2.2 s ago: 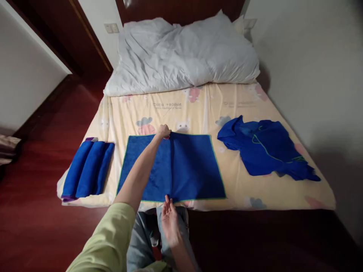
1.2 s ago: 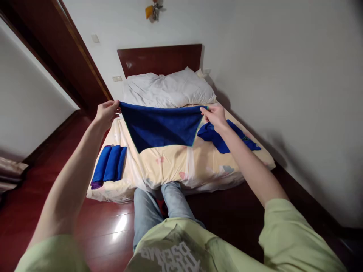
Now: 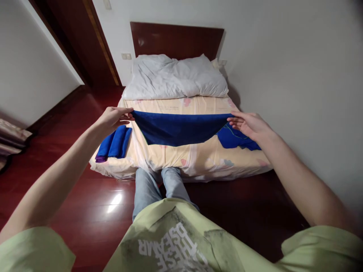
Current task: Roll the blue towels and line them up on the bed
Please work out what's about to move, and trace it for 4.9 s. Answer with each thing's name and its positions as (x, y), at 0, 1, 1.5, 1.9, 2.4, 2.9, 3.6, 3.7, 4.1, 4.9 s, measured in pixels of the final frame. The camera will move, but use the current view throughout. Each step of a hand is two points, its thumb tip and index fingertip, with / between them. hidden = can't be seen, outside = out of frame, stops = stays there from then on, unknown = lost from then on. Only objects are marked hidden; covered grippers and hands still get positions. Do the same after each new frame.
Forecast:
blue towel with green trim: (180, 128) (172, 123) (171, 146) (171, 147) (170, 148) (169, 148) (169, 149) (169, 149) (169, 150) (171, 146)
left hand: (133, 109)/(131, 113) (141, 130)/(141, 136) (148, 159)/(147, 163) (147, 161)/(144, 164) (146, 159)/(144, 164) (146, 161)/(144, 164) (149, 162)/(147, 165) (149, 162)/(147, 164) (142, 156)/(138, 158) (156, 157)/(157, 150)
right hand: (228, 112)/(230, 114) (205, 124)/(206, 128) (194, 158)/(196, 162) (195, 159)/(197, 163) (193, 161)/(196, 166) (194, 156)/(197, 158) (189, 135)/(190, 136) (190, 135)/(190, 136) (190, 137)/(191, 136) (189, 148)/(188, 145)

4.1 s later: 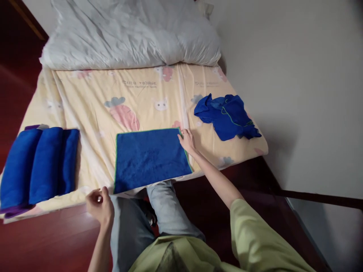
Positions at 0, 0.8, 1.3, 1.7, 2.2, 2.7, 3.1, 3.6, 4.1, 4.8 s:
left hand: (105, 186)/(100, 188) (132, 179)/(131, 167) (144, 167)/(141, 155) (117, 163)/(119, 158) (116, 162)/(117, 159) (126, 155)/(128, 147) (129, 143)/(122, 134) (136, 167)/(132, 155) (132, 191)/(131, 178) (122, 223)/(127, 215)
right hand: (179, 134)/(180, 132) (181, 154)/(179, 147) (170, 155)/(171, 144) (182, 144)/(181, 141) (181, 144)/(182, 143) (178, 141)/(176, 135) (172, 139)/(174, 131) (168, 156)/(169, 145) (172, 166)/(172, 153) (180, 195)/(176, 189)

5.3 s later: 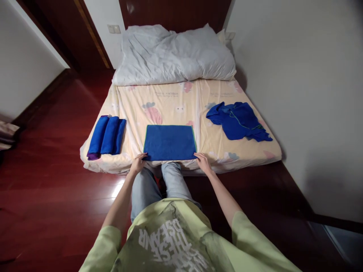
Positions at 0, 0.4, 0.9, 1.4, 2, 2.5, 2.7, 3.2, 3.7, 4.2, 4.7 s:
left hand: (144, 162)/(148, 157) (144, 159)/(147, 156) (143, 159)/(148, 156) (144, 154)/(144, 153) (144, 154)/(145, 153) (144, 152)/(144, 153) stops
right hand: (198, 159)/(192, 155) (197, 159)/(192, 156) (198, 157)/(194, 154) (199, 155)/(196, 152) (198, 154)/(197, 152) (197, 151)/(197, 153) (197, 150)/(197, 153) stops

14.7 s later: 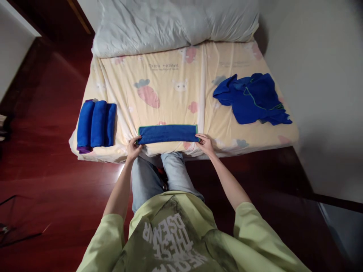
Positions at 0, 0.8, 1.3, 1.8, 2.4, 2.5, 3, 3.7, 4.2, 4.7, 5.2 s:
blue towel with green trim: (168, 134) (168, 138) (168, 138) (168, 137) (168, 138) (168, 138) (167, 138) (138, 134) (115, 132) (115, 127) (113, 129)
left hand: (141, 145)/(141, 137) (137, 139)/(136, 144) (137, 139)/(136, 145) (138, 140)/(137, 139) (140, 140)/(138, 138) (141, 140)/(143, 138) (143, 145)/(148, 138) (123, 165)/(128, 156) (118, 162)/(120, 155) (118, 153)/(121, 148) (123, 166)/(124, 156)
right hand: (196, 142)/(194, 136) (199, 136)/(202, 141) (198, 133)/(199, 138) (196, 134)/(198, 138) (196, 134)/(198, 135) (196, 135)/(194, 135) (192, 140)/(189, 136) (159, 103)/(154, 104) (119, 104)/(116, 106) (116, 102)/(116, 105) (122, 133)/(115, 130)

